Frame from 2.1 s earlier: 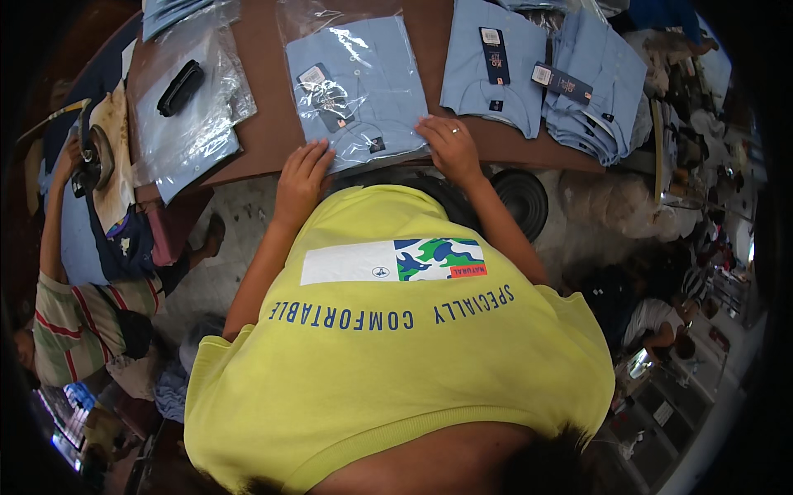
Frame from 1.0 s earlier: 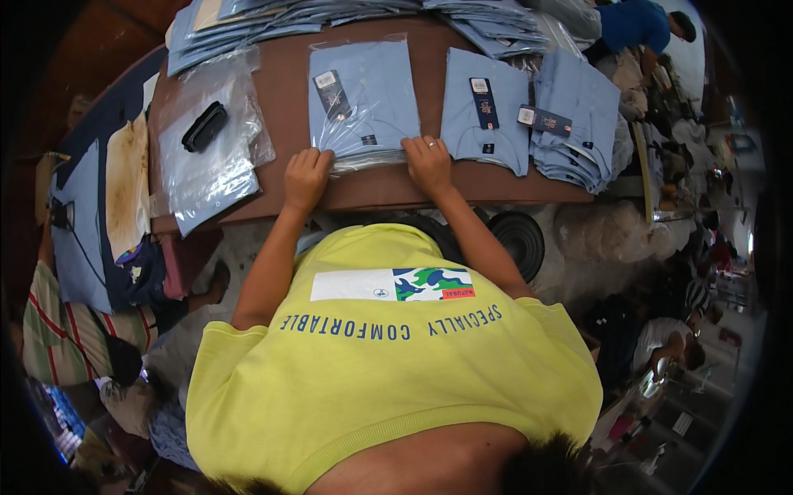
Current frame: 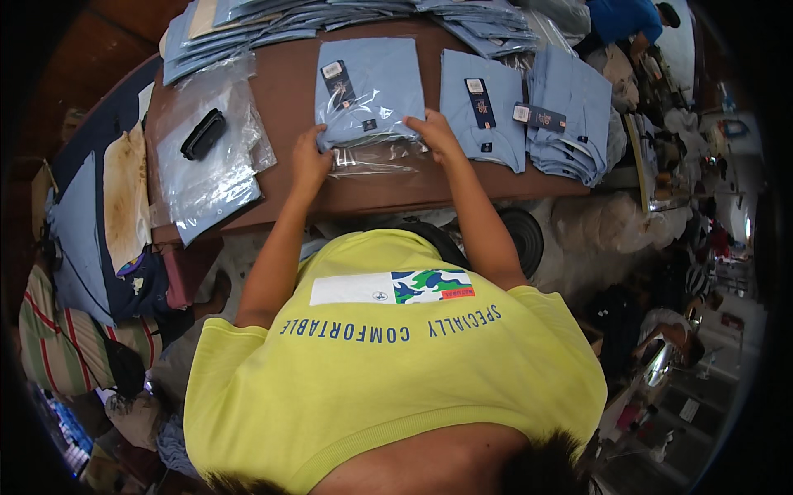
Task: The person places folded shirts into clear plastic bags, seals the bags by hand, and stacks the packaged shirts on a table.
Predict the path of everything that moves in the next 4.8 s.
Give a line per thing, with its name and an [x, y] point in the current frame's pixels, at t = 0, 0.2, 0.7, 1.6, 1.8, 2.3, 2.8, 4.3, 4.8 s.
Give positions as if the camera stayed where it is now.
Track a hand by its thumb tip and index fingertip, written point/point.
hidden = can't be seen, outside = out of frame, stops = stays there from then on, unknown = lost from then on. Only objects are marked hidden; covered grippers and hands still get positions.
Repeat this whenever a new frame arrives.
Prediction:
folded light blue shirt with tag: [369, 89] [385, 51] [369, 87] [366, 96] [368, 101] [365, 108] [356, 125] [353, 120] [353, 117]
clear plastic bag: [369, 99] [389, 76] [370, 99] [366, 110] [369, 116] [366, 129] [357, 134] [353, 120] [353, 117]
left hand: [331, 151]/[324, 127] [374, 135]/[369, 119] [329, 168]/[331, 168] [387, 141]/[396, 114] [386, 147]/[394, 120] [332, 224]/[342, 165] [314, 207]/[316, 195] [304, 148]/[299, 148] [307, 137]/[297, 138]
right hand: [405, 116]/[406, 112] [380, 69]/[390, 52] [365, 137]/[347, 115] [406, 175]/[407, 164] [413, 184]/[413, 179] [434, 220]/[424, 189] [412, 189]/[411, 180] [410, 160]/[408, 154] [406, 129]/[410, 131]

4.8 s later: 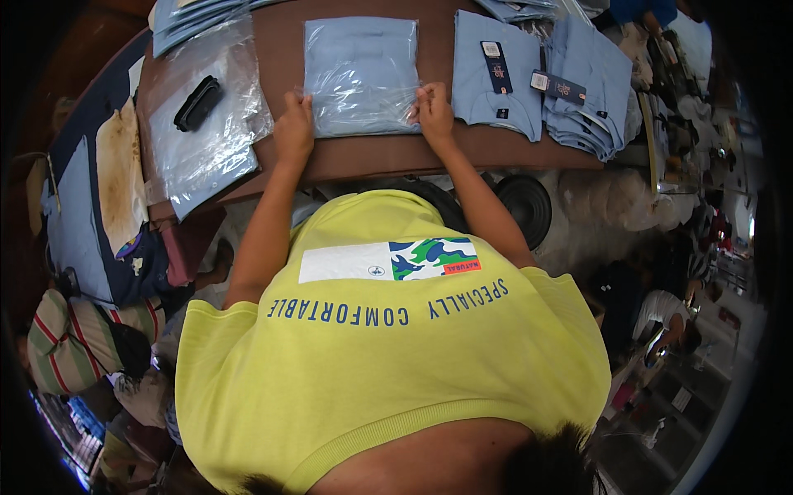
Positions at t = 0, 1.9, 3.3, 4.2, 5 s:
folded light blue shirt with tag: [361, 77] [353, 70] [379, 43] hidden hidden
clear plastic bag: [361, 77] [353, 70] [382, 42] hidden hidden
folded light blue shirt with tag: [497, 74] [497, 74] [497, 74] [489, 74] [424, 78]
left hand: [311, 97]/[300, 99] [308, 95]/[311, 76] [357, 74]/[354, 56] [441, 88]/[423, 72] [400, 97]/[375, 93]
right hand: [418, 89]/[421, 91] [411, 84]/[417, 67] [449, 101]/[418, 94] [498, 84]/[521, 66] [463, 118]/[479, 106]

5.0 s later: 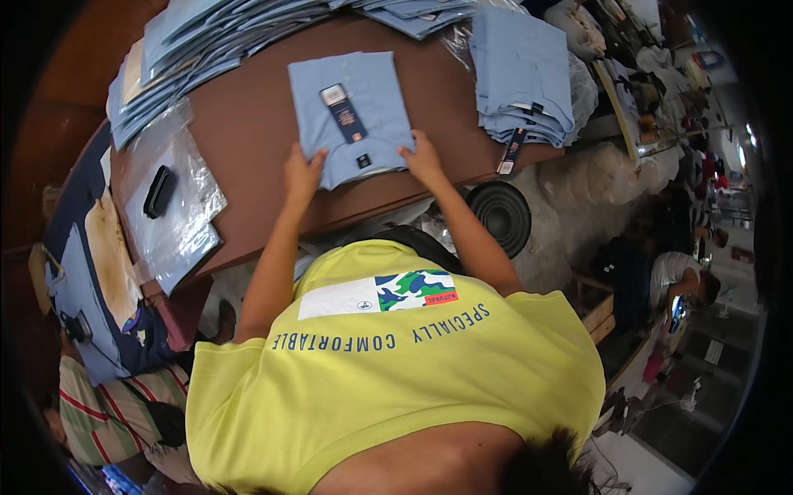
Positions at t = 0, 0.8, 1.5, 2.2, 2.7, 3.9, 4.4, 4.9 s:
folded light blue shirt with tag: [352, 118] [310, 146] stops
clear plastic bag: hidden hidden [180, 191] [180, 191] [204, 173] [299, 126] [321, 118] [312, 119]
left hand: [332, 144]/[311, 145] [245, 178]/[232, 171] [166, 216]/[153, 209] [115, 281]/[116, 280] [115, 211]/[125, 201] [272, 200]/[267, 193] [269, 198]/[270, 186] [289, 188]/[288, 182]
right hand: [403, 146]/[418, 128] [424, 58]/[424, 53] [192, 189]/[179, 189] [184, 183]/[165, 182] [213, 136]/[204, 108] [330, 135]/[315, 137] [361, 159]/[346, 153] [333, 179]/[308, 171]

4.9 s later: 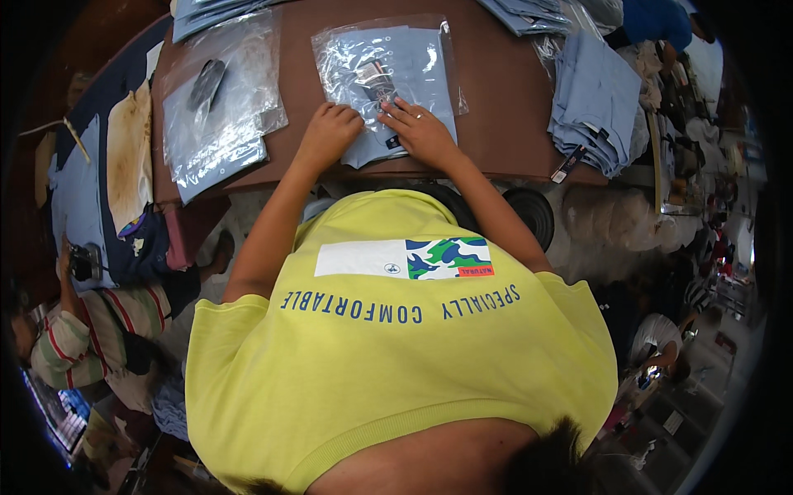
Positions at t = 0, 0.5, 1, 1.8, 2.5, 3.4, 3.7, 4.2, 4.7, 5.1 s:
clear plastic bag: [388, 72] [386, 71] [393, 76] [380, 79] [378, 82] [406, 39] outside [365, 64] [395, 11] [383, 12]
left hand: [359, 126]/[359, 119] [295, 85]/[298, 84] [347, 94]/[344, 71] [278, 88]/[278, 90] [296, 83]/[303, 70] outside outside [334, 6]/[333, 7] [338, 75]/[336, 70] [348, 45]/[345, 45]
right hand: [403, 132]/[382, 116] [403, 135]/[384, 118] [367, 103]/[370, 72] unknown

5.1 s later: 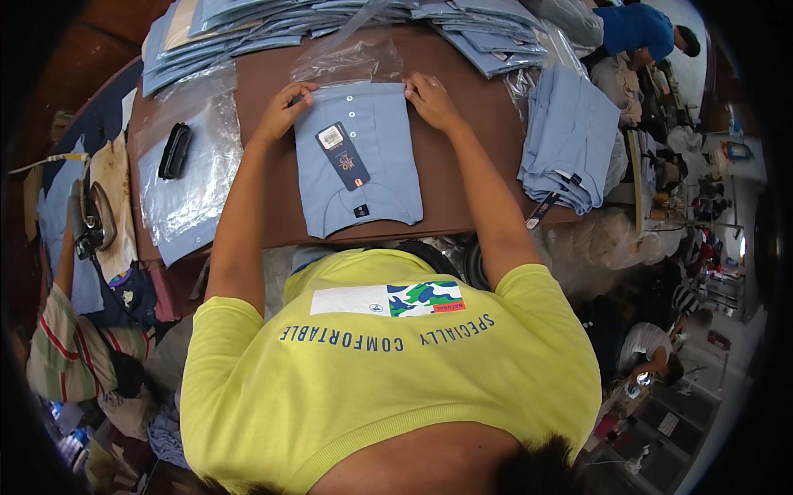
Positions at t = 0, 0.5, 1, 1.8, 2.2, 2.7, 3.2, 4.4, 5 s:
clear plastic bag: [351, 52] [350, 59] [351, 62] [348, 65] [348, 65] [350, 64] [349, 68] [354, 84] [357, 89]
left hand: [310, 102]/[308, 101] [306, 121]/[301, 119] [307, 97]/[295, 98] [295, 101]/[287, 99] [300, 109]/[292, 106] [291, 93]/[291, 94] [288, 117]/[284, 113] [323, 111]/[314, 89] [320, 141]/[311, 121]
right hand: [407, 93]/[411, 89] [407, 130]/[416, 127] [396, 93]/[404, 91] [398, 97]/[410, 89] [397, 102]/[403, 95] [398, 110]/[402, 94] [401, 113]/[404, 95] [398, 108]/[404, 91] [404, 140]/[399, 133]

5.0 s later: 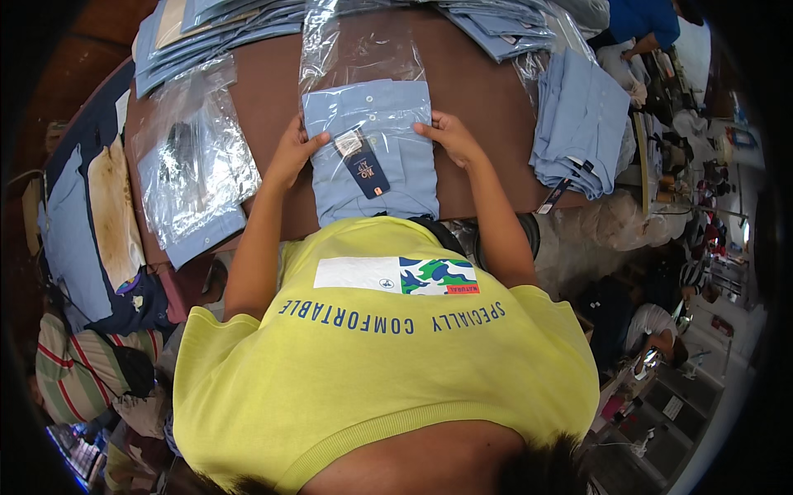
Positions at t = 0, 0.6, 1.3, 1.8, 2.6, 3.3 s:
folded light blue shirt with tag: [372, 151] [367, 151] [368, 152] [371, 150] [369, 150] [367, 114]
clear plastic bag: [364, 77] [356, 91] [361, 100] [366, 110] [366, 134] [366, 105]
left hand: [328, 132]/[317, 111] [337, 154]/[333, 133] [328, 197]/[334, 182] [321, 137]/[317, 128] [316, 208]/[311, 191] [326, 174]/[335, 161]
right hand: [415, 128]/[409, 120] [415, 147]/[419, 126] [430, 181]/[428, 175] [417, 131]/[415, 125] [430, 192]/[432, 186] [414, 171]/[410, 159]

